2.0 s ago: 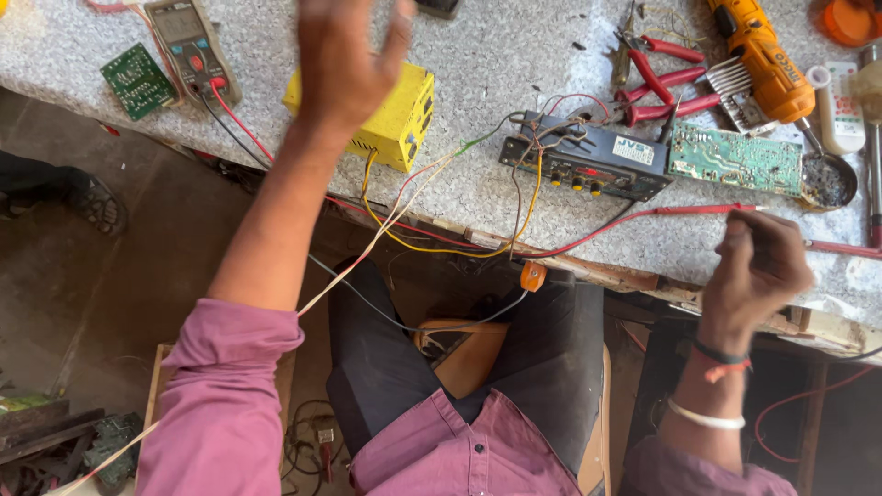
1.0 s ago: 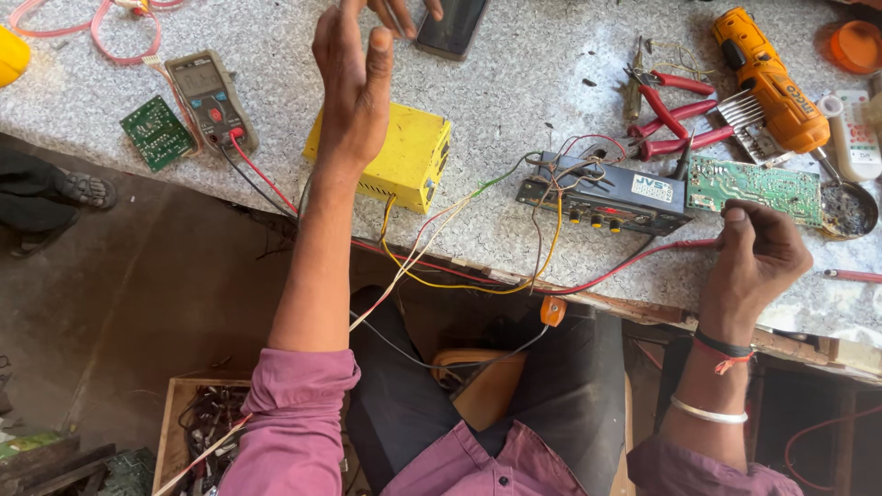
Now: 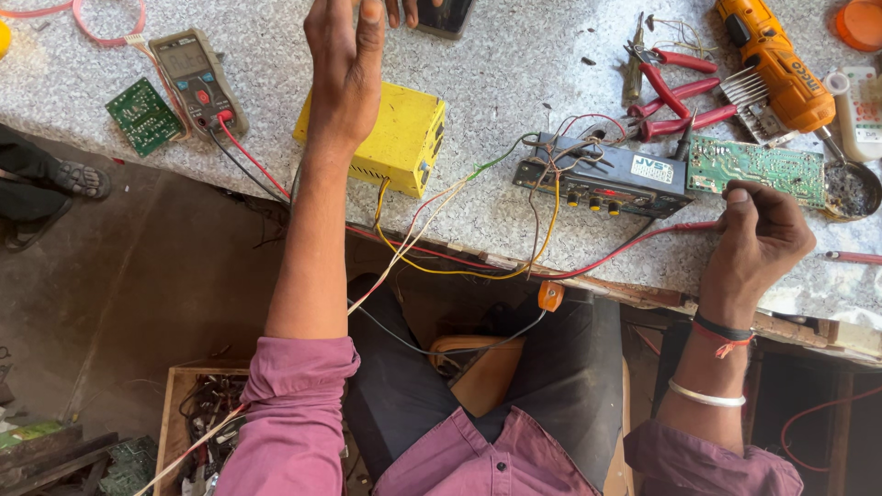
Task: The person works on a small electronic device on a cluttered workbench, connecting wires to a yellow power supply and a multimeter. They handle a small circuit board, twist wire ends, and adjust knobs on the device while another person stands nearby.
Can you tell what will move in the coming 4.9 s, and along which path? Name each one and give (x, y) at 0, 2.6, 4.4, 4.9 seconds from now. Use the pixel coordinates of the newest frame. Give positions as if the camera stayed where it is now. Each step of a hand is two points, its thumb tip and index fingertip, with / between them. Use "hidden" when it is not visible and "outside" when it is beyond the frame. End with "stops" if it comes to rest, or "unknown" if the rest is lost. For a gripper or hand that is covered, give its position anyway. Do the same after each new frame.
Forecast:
right hand: (738, 197)/(728, 195) (578, 217)/(571, 204) (585, 214)/(579, 205) (587, 218)/(584, 204)

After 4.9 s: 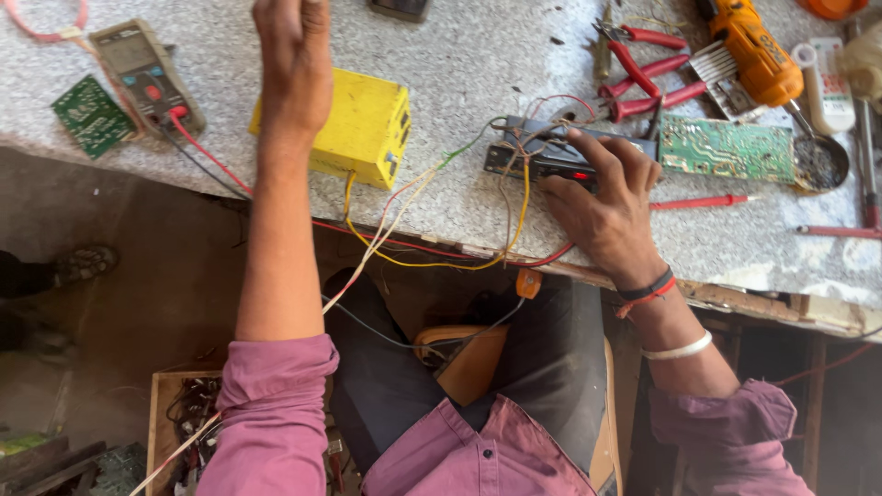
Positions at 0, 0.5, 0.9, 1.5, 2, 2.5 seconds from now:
left hand: outside outside outside/(323, 3) outside (302, 1)/outside (296, 6)/outside

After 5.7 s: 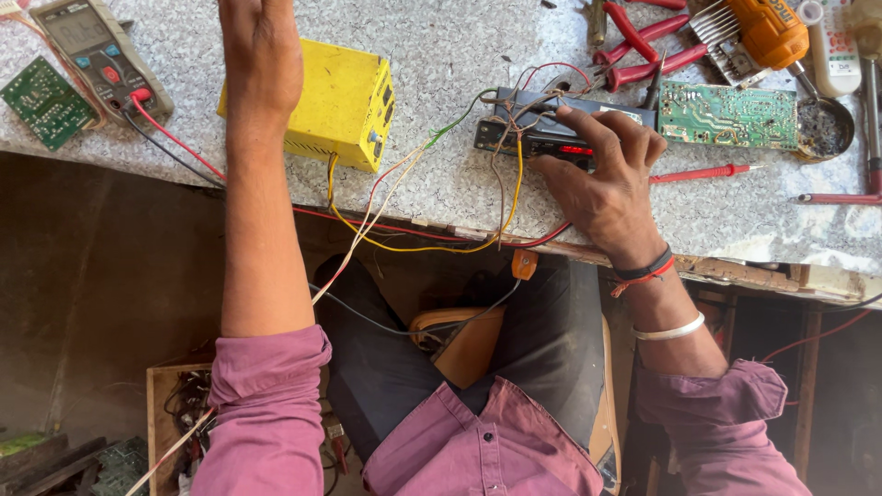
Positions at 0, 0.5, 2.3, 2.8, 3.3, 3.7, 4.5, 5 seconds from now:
dark JVS audio device with knobs: (565, 128) (567, 135) (560, 125) (574, 124) (614, 105) (626, 108) (630, 100) (628, 96)
right hand: (542, 176)/(539, 170) (547, 182)/(547, 172) (543, 170)/(542, 168) (569, 158)/(562, 141) (601, 150)/(595, 122) (614, 153)/(605, 131) (611, 145)/(608, 117) (608, 142)/(608, 117)

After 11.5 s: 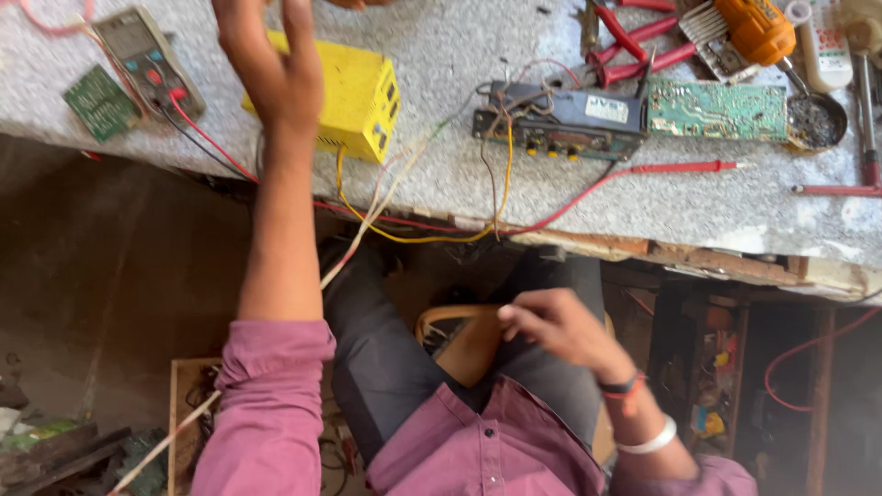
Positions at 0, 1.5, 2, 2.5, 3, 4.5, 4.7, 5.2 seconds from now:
dark JVS audio device with knobs: (560, 121) (568, 89) (545, 84) stops
yellow power supply wire: (430, 240) (462, 197) (447, 194) (438, 190) (457, 191) (461, 195) stops
left hand: outside (502, 102)/(516, 73) (495, 73)/(508, 57) (501, 65)/(500, 56) (516, 63)/(509, 59) (519, 66)/(513, 54) (520, 67)/(511, 62) (515, 73)/(509, 55)
right hand: (506, 309)/(510, 325) (533, 117)/(547, 113) (519, 64)/(526, 49) (512, 59)/(520, 54) (526, 63)/(533, 60) (532, 66)/(541, 61) stops

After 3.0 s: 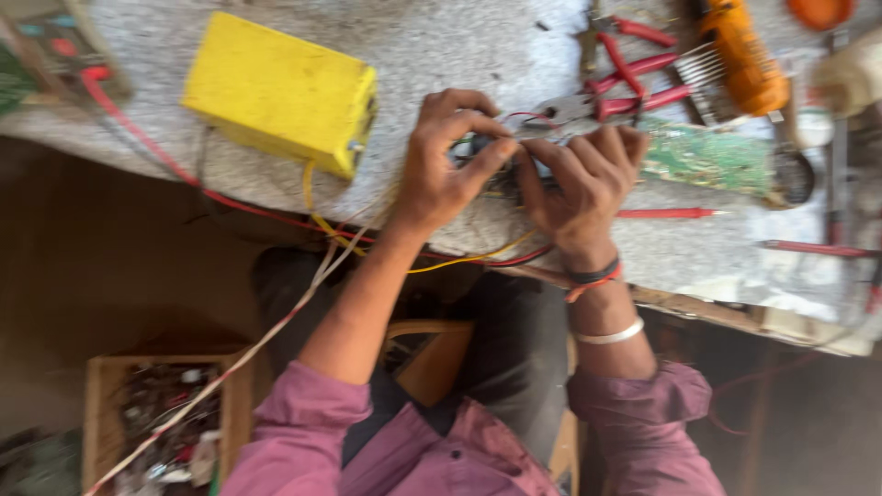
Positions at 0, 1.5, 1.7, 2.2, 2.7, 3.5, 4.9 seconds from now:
yellow power supply wire: (430, 267) (434, 273) (432, 274) (432, 276) (427, 275) (435, 271) (457, 264)
left hand: (509, 148)/(500, 139) (512, 152)/(507, 139) (513, 152)/(502, 143) (506, 159)/(501, 138) (516, 160)/(502, 152) (516, 159)/(501, 152) (457, 129)/(449, 124)
right hand: (519, 146)/(528, 147) (525, 151)/(537, 151) (526, 149)/(538, 150) (527, 150)/(542, 154) (523, 151)/(537, 156) (525, 151)/(544, 167) (652, 188)/(658, 208)

